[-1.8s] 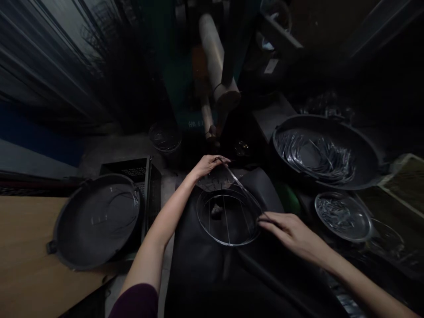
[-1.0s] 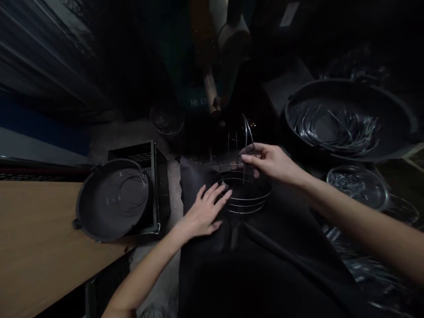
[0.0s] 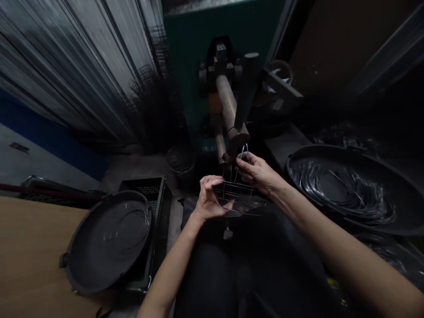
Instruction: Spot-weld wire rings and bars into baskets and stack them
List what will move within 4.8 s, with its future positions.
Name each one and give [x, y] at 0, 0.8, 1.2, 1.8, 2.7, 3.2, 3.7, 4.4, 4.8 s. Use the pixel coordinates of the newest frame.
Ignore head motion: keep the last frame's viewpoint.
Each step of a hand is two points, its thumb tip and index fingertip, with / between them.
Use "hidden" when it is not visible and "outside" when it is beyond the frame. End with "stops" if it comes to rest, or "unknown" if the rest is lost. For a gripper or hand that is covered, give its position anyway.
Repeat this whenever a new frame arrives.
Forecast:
round wire basket with arched handle: [240, 190] [235, 175] [233, 175] [229, 177] [231, 176] [254, 185] [285, 268] outside outside
left hand: [232, 199]/[222, 184] [228, 181]/[218, 161] [226, 180]/[217, 159] [222, 180]/[210, 163] [219, 176]/[206, 156] [230, 190]/[232, 179] [242, 205]/[240, 218] [233, 225]/[241, 215] [243, 232]/[246, 223]
right hand: [235, 160]/[240, 159] [229, 148]/[238, 150] [231, 144]/[239, 148] [229, 146]/[237, 146] [226, 135]/[233, 138] [241, 182]/[238, 187] [319, 214]/[296, 197] [289, 240]/[272, 222] [289, 242]/[271, 221]

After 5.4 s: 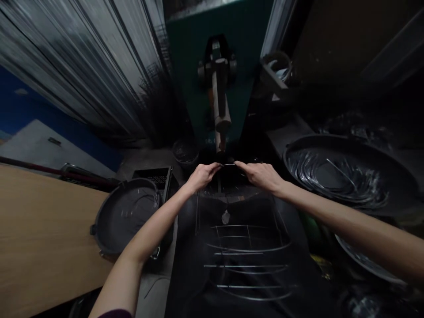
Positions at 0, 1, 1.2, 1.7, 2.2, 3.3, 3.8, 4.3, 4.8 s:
round wire basket with arched handle: [244, 247] [238, 221] [238, 223] [242, 222] [232, 222] [240, 207] [226, 177] [217, 171] [206, 168]
small metal clip: hidden hidden hidden hidden hidden hidden hidden [352, 221] [235, 158]
left hand: [219, 169]/[223, 167] [214, 153]/[217, 153] [214, 154]/[216, 154] [214, 153]/[215, 158] [210, 154]/[211, 158] [201, 199]/[207, 197] [200, 175]/[200, 179] [197, 168]/[194, 170] [185, 170]/[185, 169]
right hand: [248, 171]/[235, 162] [237, 153]/[232, 151] [236, 153]/[232, 152] [236, 152]/[237, 154] [232, 150]/[235, 155] [285, 167]/[276, 172] [356, 231]/[357, 233] [350, 208]/[349, 206] [234, 158]/[237, 162]

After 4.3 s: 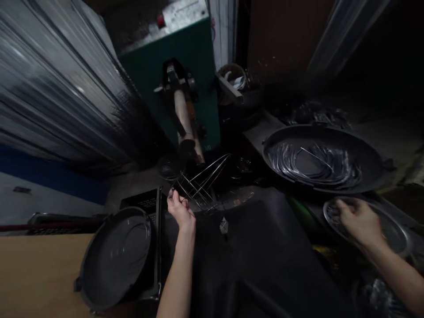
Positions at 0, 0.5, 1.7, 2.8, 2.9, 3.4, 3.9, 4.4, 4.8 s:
round wire basket with arched handle: [197, 187] [186, 187] [184, 187] [182, 191] [184, 194] [209, 198] [195, 199] [216, 213] [216, 202]
small metal clip: [336, 208] [210, 172] [199, 169] [202, 172] hidden hidden hidden hidden hidden
left hand: [175, 190]/[175, 192] [163, 194]/[165, 193] [164, 187]/[166, 187] [165, 194]/[165, 191] [179, 204]/[174, 199] [175, 205]/[184, 207] [167, 212]/[173, 214] [190, 222]/[194, 223] [184, 211]/[190, 212]
right hand: [330, 196]/[329, 193] [209, 172]/[213, 174] [200, 171]/[205, 169] [196, 191]/[196, 190] [198, 185]/[197, 186] [218, 221]/[214, 222] [277, 185]/[276, 182] [268, 263]/[263, 246] [278, 215]/[275, 204]

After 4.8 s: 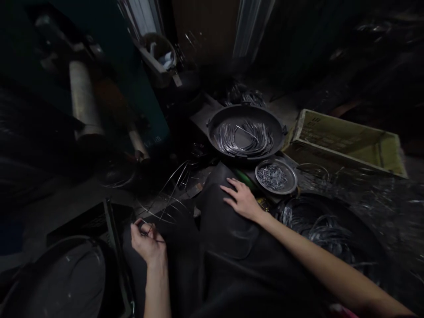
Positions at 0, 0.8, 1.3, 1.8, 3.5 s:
round wire basket with arched handle: [170, 199] [156, 199] [140, 197] [131, 200] [126, 191]
small metal clip: hidden hidden [242, 168] [149, 175] [141, 164]
left hand: [132, 223]/[140, 221] [121, 217]/[132, 215] [105, 221]/[121, 215] [91, 223]/[109, 217] [82, 208]/[101, 205]
right hand: [226, 191]/[223, 182] [264, 180]/[270, 182] [244, 168]/[244, 167] [144, 175]/[153, 172] [147, 169]/[153, 168]

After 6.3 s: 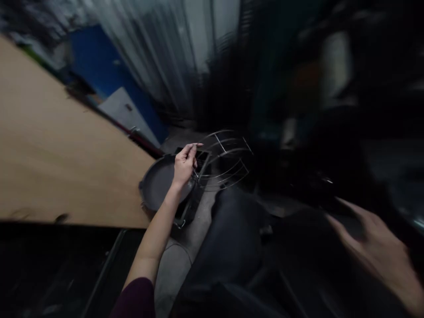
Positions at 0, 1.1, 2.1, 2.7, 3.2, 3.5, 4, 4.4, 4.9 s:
round wire basket frame: [222, 161] [341, 226] [303, 225] [314, 188] [313, 168] [311, 161] [309, 159] [304, 165] [304, 165]
arched wire handle piece: hidden hidden [304, 183] [314, 152] [310, 146] [317, 149] [315, 150] [319, 145] [319, 145]
left hand: [197, 148]/[203, 146] [347, 202]/[353, 195] [284, 218]/[279, 189] [296, 182]/[294, 152] [295, 167]/[291, 135] [295, 160]/[291, 128] [295, 157]/[294, 127] unknown
right hand: [329, 212]/[335, 188] outside [310, 175]/[309, 174] [318, 133]/[320, 138] [313, 122]/[318, 129] [311, 121]/[317, 125] [313, 119]/[312, 121] outside outside

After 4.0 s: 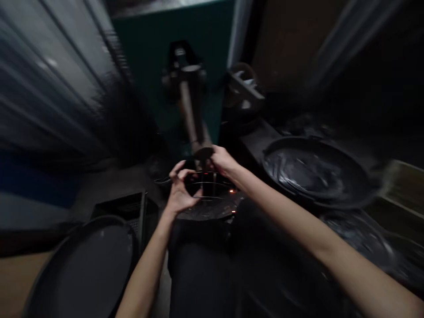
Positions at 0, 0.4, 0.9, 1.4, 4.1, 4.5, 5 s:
round wire basket frame: [212, 186] [212, 193] [212, 193] [212, 193] [216, 202] [261, 262] [246, 264]
arched wire handle piece: [213, 175] [214, 170] [214, 170] [214, 170] [213, 166] [233, 184] [236, 204]
arched wire handle piece: hidden hidden hidden hidden [221, 164] [241, 182] [242, 205]
right hand: [200, 150]/[201, 152] [291, 173]/[290, 171] [308, 183]/[307, 184] unknown

